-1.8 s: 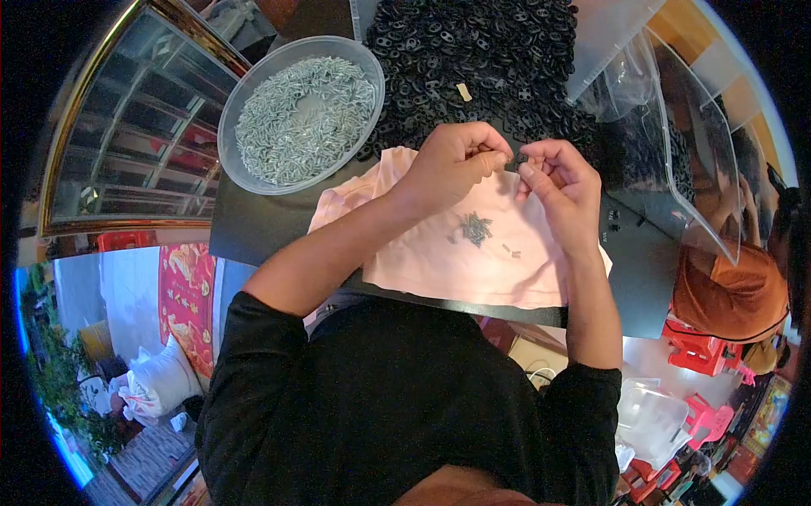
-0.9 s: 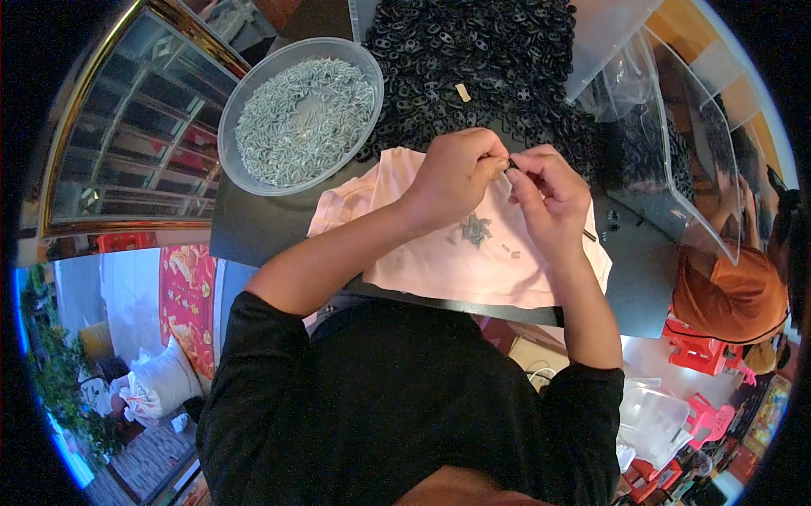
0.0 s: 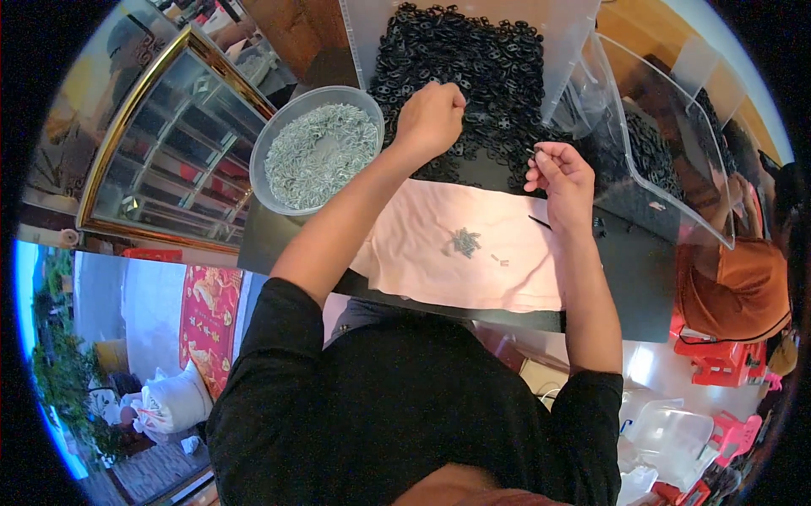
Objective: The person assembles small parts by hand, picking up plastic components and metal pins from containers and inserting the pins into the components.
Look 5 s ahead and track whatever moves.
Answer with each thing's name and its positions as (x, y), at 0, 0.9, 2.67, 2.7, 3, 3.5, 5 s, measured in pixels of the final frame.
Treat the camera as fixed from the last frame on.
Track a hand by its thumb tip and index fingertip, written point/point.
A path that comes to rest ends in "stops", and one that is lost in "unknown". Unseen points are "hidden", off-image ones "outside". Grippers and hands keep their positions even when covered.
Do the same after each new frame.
black plastic buckle piece: (536, 151) (535, 155) (510, 167) (510, 167) (509, 170) (505, 174) (503, 173)
left hand: (460, 109)/(458, 104) (446, 91)/(447, 86) (488, 178)/(490, 175) (489, 179)/(490, 175) (493, 183)/(494, 181) (494, 182)/(494, 182) (490, 176)/(491, 180)
right hand: (541, 153)/(536, 147) (540, 153)/(538, 147) (518, 171)/(513, 160) (518, 172)/(512, 161) (517, 173)/(510, 165) (513, 178)/(506, 168) (503, 185)/(500, 162)

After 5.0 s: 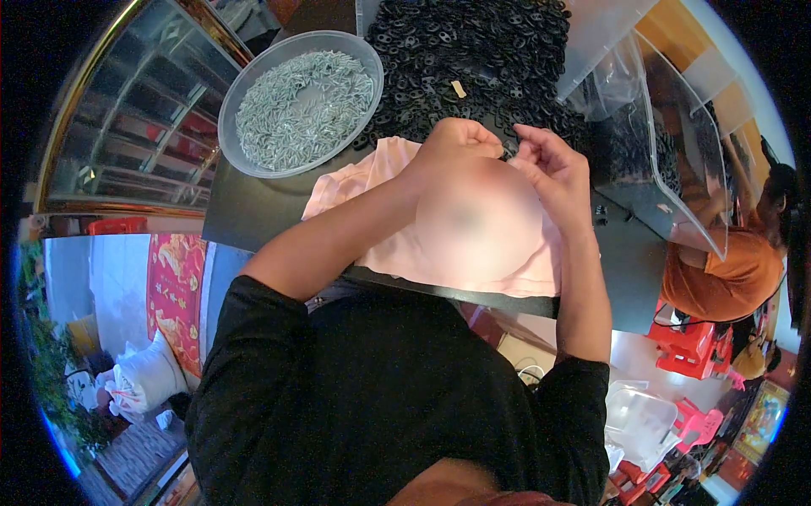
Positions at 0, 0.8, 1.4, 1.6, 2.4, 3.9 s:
left hand: (499, 148)/(499, 151) (502, 145)/(501, 149) (501, 149)/(500, 153) (502, 148)/(501, 151) (477, 118)/(476, 113) (485, 202)/(484, 196)
right hand: (514, 159)/(513, 134) (504, 163)/(513, 137) (504, 161)/(511, 139) (504, 163)/(507, 143) (718, 165)/(728, 151) (520, 146)/(511, 131)

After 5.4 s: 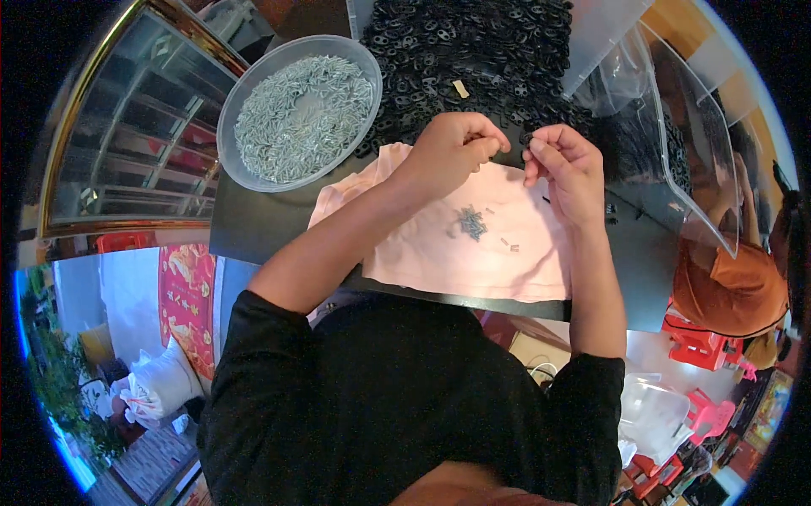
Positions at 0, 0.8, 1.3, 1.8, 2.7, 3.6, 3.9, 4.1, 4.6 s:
black plastic buckle piece: (527, 140) (516, 144) (510, 145) (507, 147) (518, 144) (552, 123) stops
small metal pin: (506, 148) (508, 141) (504, 142) (504, 138) (512, 143) (550, 120) stops
left hand: (497, 149)/(501, 151) (502, 144)/(508, 148) (500, 146)/(506, 148) (498, 138)/(502, 141) (500, 143)/(504, 139) (461, 114)/(466, 102) (481, 92)/(481, 86) (492, 55)/(492, 45) (511, 71)/(504, 62)
right hand: (536, 142)/(532, 141) (522, 146)/(521, 149) (517, 147)/(518, 152) (513, 148)/(513, 150) (527, 141)/(519, 149) (562, 121)/(558, 115) stops

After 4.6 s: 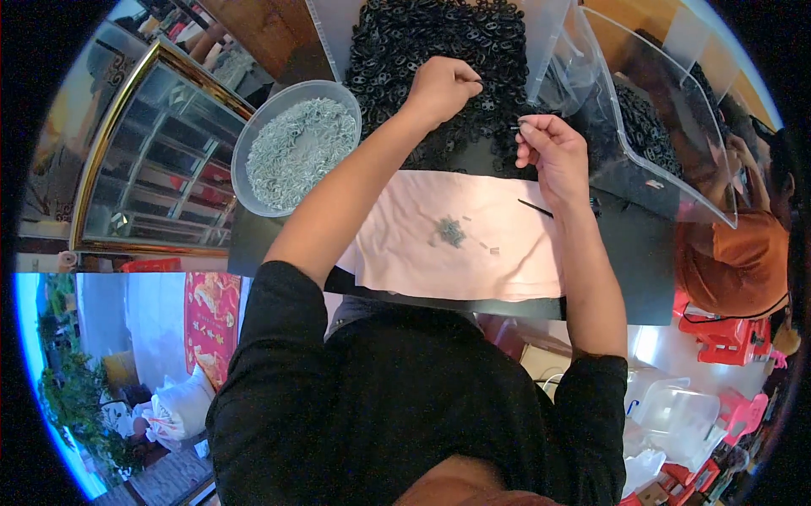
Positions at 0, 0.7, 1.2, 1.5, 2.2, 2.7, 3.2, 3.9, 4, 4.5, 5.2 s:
black plastic buckle piece: (520, 126) (503, 137) (494, 146) (487, 153) (490, 152) (493, 147) (497, 146) (487, 155) (486, 156) (480, 155) (545, 116)
small metal pin: (514, 126) (500, 140) (491, 148) hidden hidden hidden hidden hidden hidden hidden hidden
black plastic oval piece: (479, 83) (471, 147) (470, 158) (481, 161) (484, 157) (483, 162) (484, 160) (481, 162) (481, 162) (477, 158) (543, 119)
left hand: (478, 88)/(472, 82) (470, 157)/(472, 147) (465, 164)/(460, 158) (477, 173)/(464, 171) (486, 169)/(479, 153) (482, 170)/(478, 162) (476, 160)/(479, 167) (476, 161)/(476, 169) (475, 160)/(475, 168) (470, 155)/(469, 165) (471, 146)/(472, 152)
right hand: (526, 125)/(521, 120) (512, 134)/(506, 126) (502, 143)/(496, 133) (494, 146)/(486, 137) (501, 147)/(489, 141) (503, 142)/(494, 138) (505, 145)/(496, 137) (493, 157)/(487, 150) (492, 156)/(485, 150) (475, 171)/(478, 148) (547, 129)/(552, 108)

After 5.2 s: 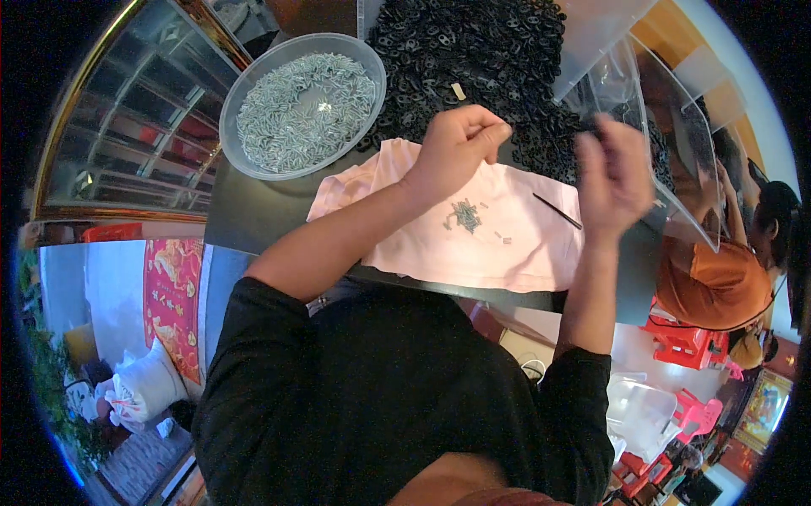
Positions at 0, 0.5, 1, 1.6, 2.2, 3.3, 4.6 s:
small metal pin: (498, 234) (498, 234) (501, 202) (503, 164) hidden (504, 147) (509, 138)
black plastic buckle piece: hidden hidden hidden hidden (526, 126) (516, 146) (517, 140)
left hand: (505, 133)/(502, 139) (498, 157)/(495, 156) (502, 159)/(497, 160) (498, 172)/(494, 171) (488, 147)/(490, 148) (498, 146)/(501, 146) (490, 120)/(497, 129)
right hand: (588, 137)/(601, 121) (573, 190)/(575, 187) (523, 203)/(526, 196) (518, 164)/(521, 152) (525, 136)/(523, 129) (520, 155)/(517, 138) (519, 148)/(516, 135)

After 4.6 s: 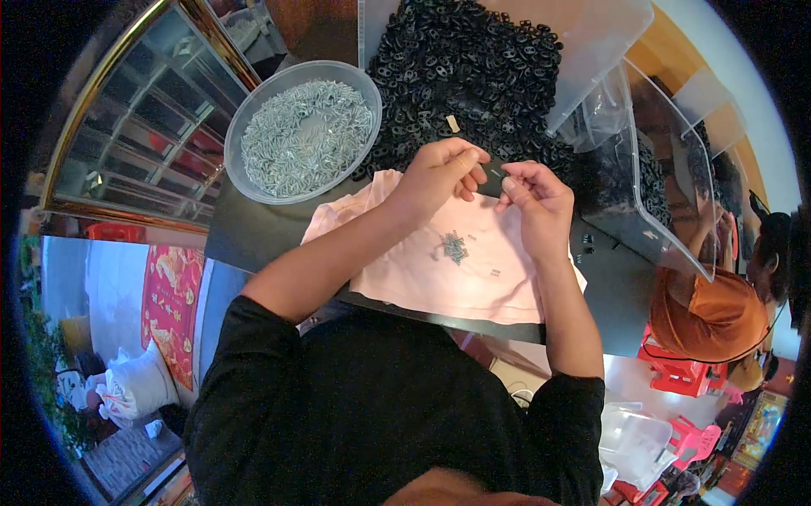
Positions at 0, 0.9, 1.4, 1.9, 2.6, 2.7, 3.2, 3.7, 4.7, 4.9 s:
small metal pin: (497, 172) (520, 158) (517, 158) (522, 159) (505, 169) (504, 173) (502, 177) hidden hidden hidden
black plastic buckle piece: (504, 175) (523, 163) (520, 163) (526, 163) (512, 172) (510, 174) (508, 176) (501, 177) (495, 198) (514, 185)
black plastic oval piece: hidden hidden hidden (486, 145) (487, 167) (488, 170) (491, 173) (493, 176) (491, 198) (510, 187)
left hand: (478, 155)/(485, 163) (476, 79)/(476, 77) (476, 100)/(478, 88) (480, 138)/(484, 141) (484, 172)/(486, 170) (484, 172)/(486, 174) (486, 174)/(486, 176) (485, 180)/(484, 181) (485, 207)/(470, 215) (502, 185)/(494, 195)
right hand: (506, 182)/(504, 169) (531, 160)/(526, 152) (528, 160)/(522, 153) (533, 161)/(529, 151) (518, 173)/(514, 160) (514, 177)/(511, 163) (512, 179)/(509, 164) (504, 185)/(505, 170) (487, 210)/(486, 195) (519, 195)/(517, 178)

